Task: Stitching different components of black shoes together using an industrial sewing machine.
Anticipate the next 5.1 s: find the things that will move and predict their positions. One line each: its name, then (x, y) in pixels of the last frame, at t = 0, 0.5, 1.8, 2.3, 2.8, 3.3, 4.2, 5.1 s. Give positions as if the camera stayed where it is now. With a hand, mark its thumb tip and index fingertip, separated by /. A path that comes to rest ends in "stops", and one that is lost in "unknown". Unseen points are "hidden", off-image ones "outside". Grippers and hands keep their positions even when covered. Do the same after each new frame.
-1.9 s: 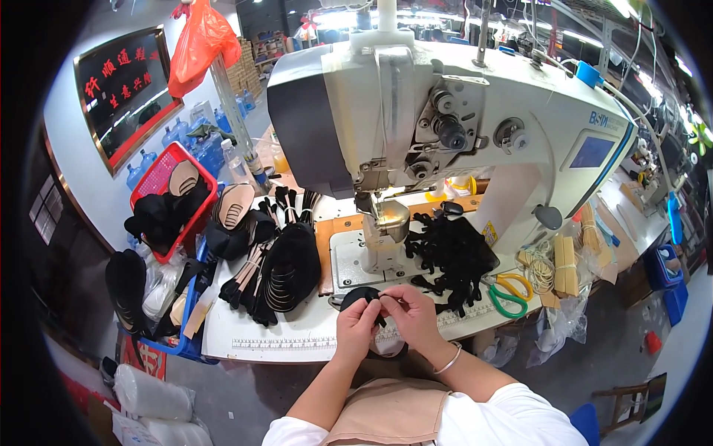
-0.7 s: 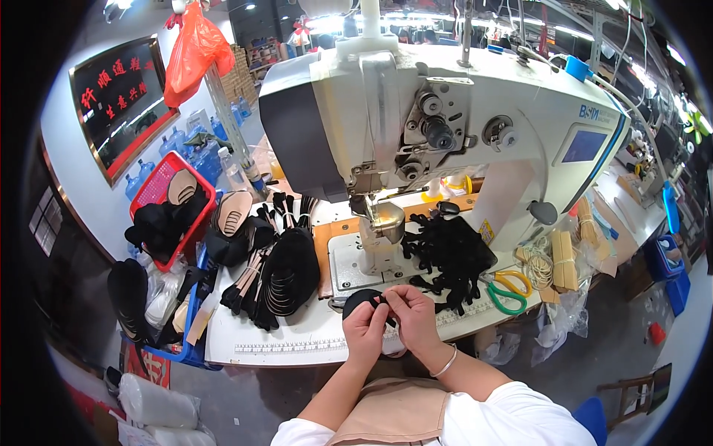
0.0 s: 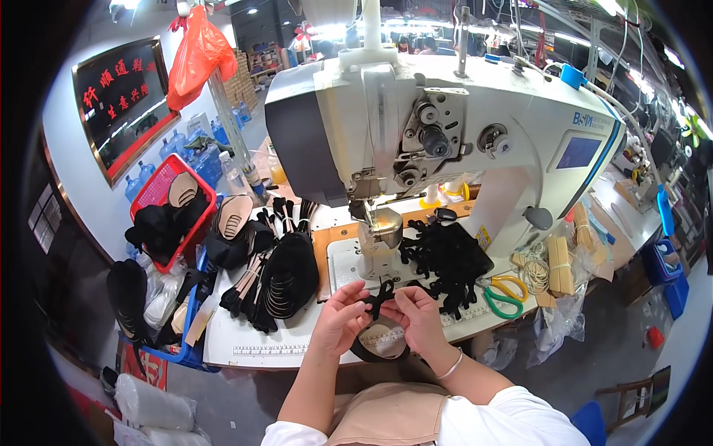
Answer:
black shoe upper with tan lining: (378, 327) (379, 326) (385, 319) (381, 313) (377, 315) (375, 307) (377, 309) (386, 273)
left hand: (360, 305)/(361, 285) (355, 303)/(351, 285) (373, 330)/(374, 319) (372, 318)/(379, 316) (365, 312)/(375, 316) (358, 297)/(375, 303) (372, 311)/(371, 312) (372, 270)/(370, 261)
right hand: (400, 294)/(397, 295) (384, 304)/(385, 293) (412, 316)/(408, 317) (407, 291)/(405, 293) (450, 259)/(448, 250) (404, 290)/(403, 290) (393, 298)/(398, 286) (395, 257)/(392, 254)

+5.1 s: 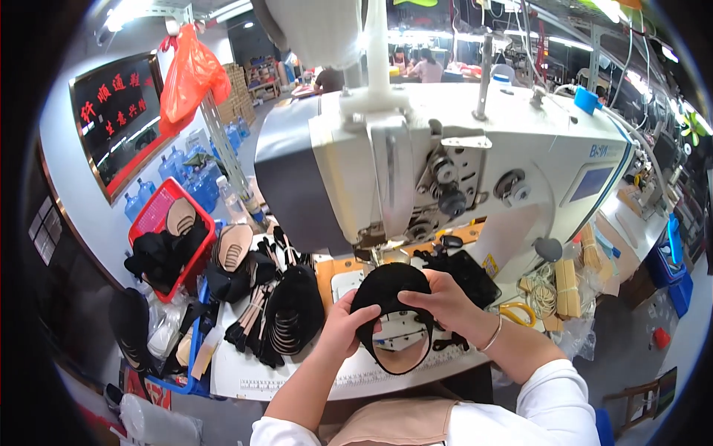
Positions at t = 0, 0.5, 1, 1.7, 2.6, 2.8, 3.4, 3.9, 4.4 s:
black shoe upper with tan lining: (393, 310) (391, 289) (393, 292) (378, 284) (394, 286) (398, 282) (394, 275) (393, 277) (371, 295)
left hand: (378, 308)/(376, 297) (367, 271)/(365, 267) (369, 271)/(367, 265) (365, 254)/(367, 240) (369, 304)/(378, 294) (369, 297)/(381, 284) (361, 286)/(373, 275) (362, 283)/(372, 275) (343, 258)/(341, 253)
right hand: (402, 296)/(399, 291) (389, 259)/(388, 249) (392, 257)/(390, 252) (408, 244)/(402, 241) (389, 317)/(385, 304) (394, 304)/(390, 298) (396, 292)/(393, 293) (377, 345)/(376, 333) (383, 358)/(374, 346)

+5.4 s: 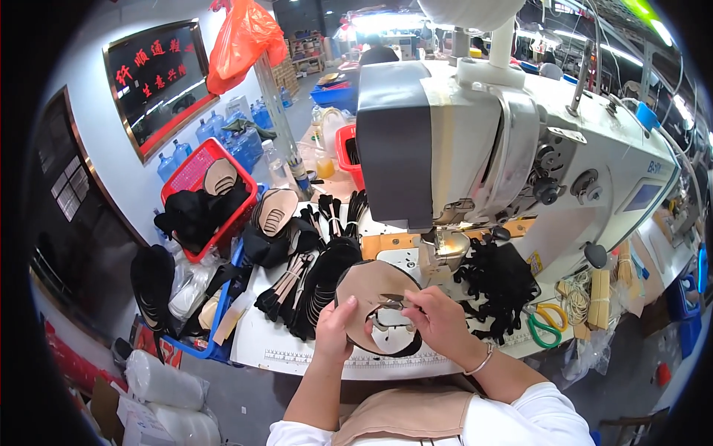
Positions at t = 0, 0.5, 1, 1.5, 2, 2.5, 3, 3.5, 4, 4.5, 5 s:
black shoe upper with tan lining: (377, 307) (379, 312) (226, 322) (244, 341) stops
small black fabric bow: hidden hidden hidden hidden hidden hidden hidden (470, 257) (439, 331) hidden hidden
thread snips: (397, 301) (385, 308) (457, 316) hidden hidden hidden hidden hidden hidden (469, 308) (469, 312)
stack of black shoe uppers: (330, 281) (330, 281) (330, 281) (338, 287) (358, 297) (312, 290) stops
bundle of black and tan straps: (285, 282) (285, 282) (285, 282) (298, 279) (295, 202) (325, 221) hidden hidden hidden hidden hidden
left hand: (352, 300)/(365, 292) (356, 303)/(368, 300) (257, 321)/(228, 312) (309, 308)/(289, 272) (306, 205)/(293, 197) (355, 336)/(346, 303) (314, 334)/(303, 322) (310, 343)/(306, 339) (418, 334)/(425, 325) (409, 319)/(413, 319) (417, 324)/(416, 322)
right hand: (405, 311)/(410, 296) (396, 314)/(400, 300) (449, 316)/(453, 307) (357, 331)/(339, 305) (364, 352)/(352, 309) (474, 344)/(472, 339) (482, 266)/(483, 260) (462, 260)/(466, 252) (465, 342)/(455, 346) (438, 318)/(438, 317) (425, 324)/(427, 321)

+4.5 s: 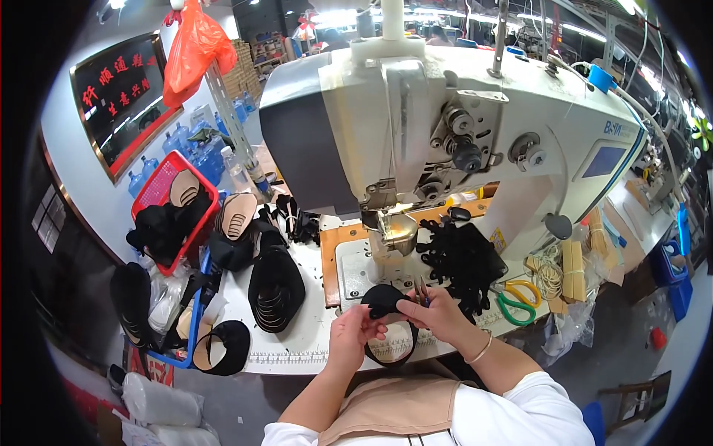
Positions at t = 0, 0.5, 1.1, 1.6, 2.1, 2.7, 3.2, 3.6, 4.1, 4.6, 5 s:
black shoe upper with tan lining: (388, 321) (387, 316) (389, 321) (388, 321) (394, 332) (394, 333) (397, 333) (400, 333) (401, 330) (398, 333) (400, 323)
small black fabric bow: hidden hidden hidden hidden (370, 284) (386, 296) (390, 298) (393, 306) (393, 305) (396, 304) hidden
thread snips: (421, 293) (420, 299) (418, 294) (429, 292) (427, 295) (412, 287) (422, 291) (417, 300) (416, 299) (417, 295) (444, 303)
left hand: (370, 309)/(374, 309) (379, 313)/(378, 311) (363, 303)/(367, 307) (376, 320)/(363, 307) (374, 298)/(384, 297) (366, 291)/(378, 295) (379, 294)/(375, 292) (379, 312)/(380, 308) (381, 313)/(377, 313) (391, 312)/(380, 305) (391, 327)/(382, 311)
right hand: (399, 306)/(400, 305) (386, 313)/(389, 309) (397, 298)/(399, 304) (415, 294)/(414, 296) (407, 296)/(404, 302) (392, 290)/(392, 290) (397, 308)/(396, 294) (393, 317)/(392, 305) (387, 311)/(389, 304) (409, 305)/(406, 301) (431, 313)/(425, 310)

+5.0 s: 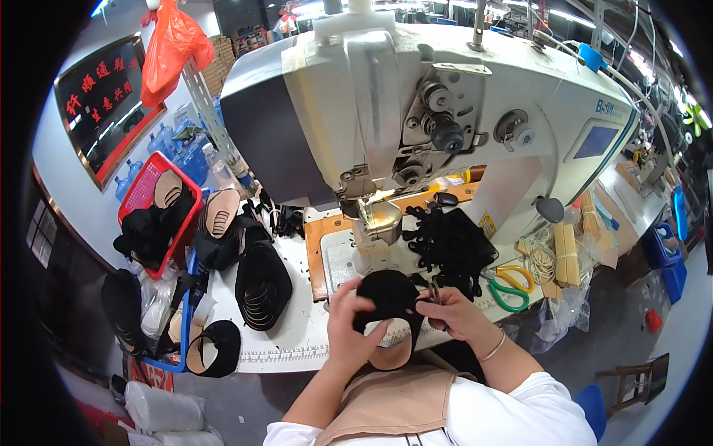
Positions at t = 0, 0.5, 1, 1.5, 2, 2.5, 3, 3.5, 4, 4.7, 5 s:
black shoe upper with tan lining: (389, 314) (383, 317) (383, 314) (385, 315) (385, 310) (376, 259) (377, 251) (379, 251) (366, 239) (385, 243) (386, 242)
thread snips: (433, 292) (418, 305) (413, 300) (416, 298) (414, 281) hidden hidden hidden hidden (415, 264) (412, 253)
left hand: (381, 319)/(370, 303) (370, 306)/(385, 312) (365, 308)/(383, 308) (372, 308)/(384, 303) (380, 314)/(383, 300) (361, 240)/(362, 232) (355, 221)/(356, 215) (354, 226)/(357, 219) (335, 201)/(337, 189) (360, 259)/(373, 251) (352, 255)/(366, 240)
right hand: (421, 304)/(415, 300) (404, 314)/(406, 308) (397, 315)/(413, 310) (399, 310)/(414, 307) (401, 290)/(408, 279) (389, 230)/(388, 225) (381, 212)/(376, 197) (384, 217)/(385, 207) (407, 194)/(407, 194) (391, 264)/(386, 260) (389, 259)/(384, 250)

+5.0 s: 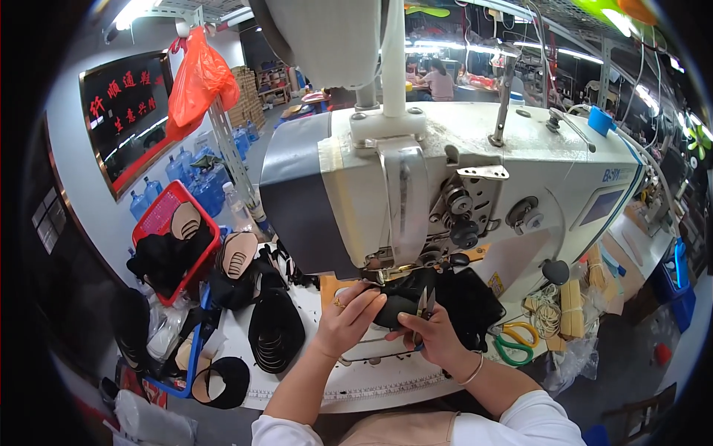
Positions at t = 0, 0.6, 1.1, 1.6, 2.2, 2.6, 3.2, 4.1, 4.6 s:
black shoe upper with tan lining: (400, 301) (397, 298) (397, 290) (336, 307) (330, 342) (335, 346) (341, 367) (222, 391) (228, 345)
thread snips: (423, 312) (421, 305) (427, 331) (379, 343) (347, 340) (339, 342) (341, 359) (380, 369) hidden
left hand: (367, 311)/(381, 299) (363, 307)/(379, 293) (365, 298)/(373, 287) (311, 296)/(319, 298) (299, 333)/(311, 328) (303, 337)/(315, 330) (317, 342)/(327, 343) (246, 409)/(235, 378) (233, 351)/(227, 348)
right hand: (402, 317)/(397, 308) (399, 307)/(393, 305) (412, 334)/(406, 337) (372, 347)/(367, 329) (348, 345)/(348, 334) (346, 348)/(343, 338) (354, 363)/(347, 352) (380, 378)/(375, 367) (454, 358)/(452, 354)

